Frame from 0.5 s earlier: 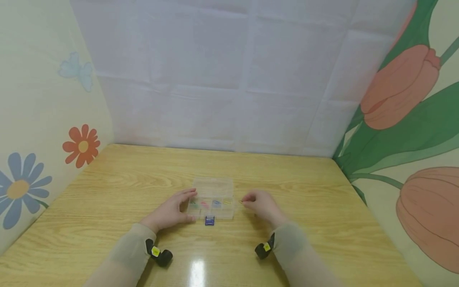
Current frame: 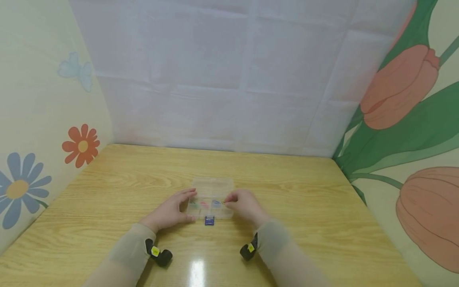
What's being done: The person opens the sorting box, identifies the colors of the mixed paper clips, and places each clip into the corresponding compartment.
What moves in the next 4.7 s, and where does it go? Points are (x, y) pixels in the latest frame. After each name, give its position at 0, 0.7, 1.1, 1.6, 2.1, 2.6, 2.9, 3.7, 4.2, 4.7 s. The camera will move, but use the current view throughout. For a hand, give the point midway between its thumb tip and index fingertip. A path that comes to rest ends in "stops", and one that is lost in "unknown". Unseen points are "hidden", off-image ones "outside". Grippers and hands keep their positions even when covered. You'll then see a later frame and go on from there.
pale paper clip: (223, 204) (213, 207) (213, 208) hidden hidden hidden hidden hidden hidden hidden
red paper clip: hidden (256, 212) (256, 212) (256, 212) (256, 212) (256, 212) (256, 212) (255, 214) (254, 213) (247, 203)
right hand: (217, 204) (208, 208) (208, 208) (219, 204) (236, 203) (246, 208) (247, 212) (250, 214) (248, 212) (240, 203)

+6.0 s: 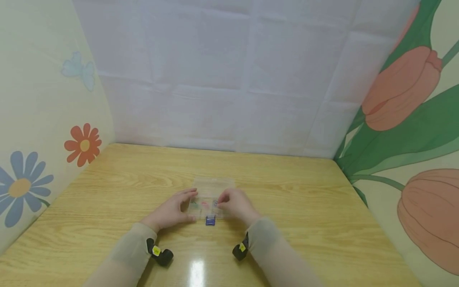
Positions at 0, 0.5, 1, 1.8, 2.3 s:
clear plastic sorting box with blue latch: (213, 204) (213, 204) (213, 204) (220, 206) (235, 208)
red paper clip: (217, 206) (216, 207) (218, 212) (224, 215) (240, 217)
right hand: (210, 205) (209, 208) (210, 203) (230, 207) (244, 210)

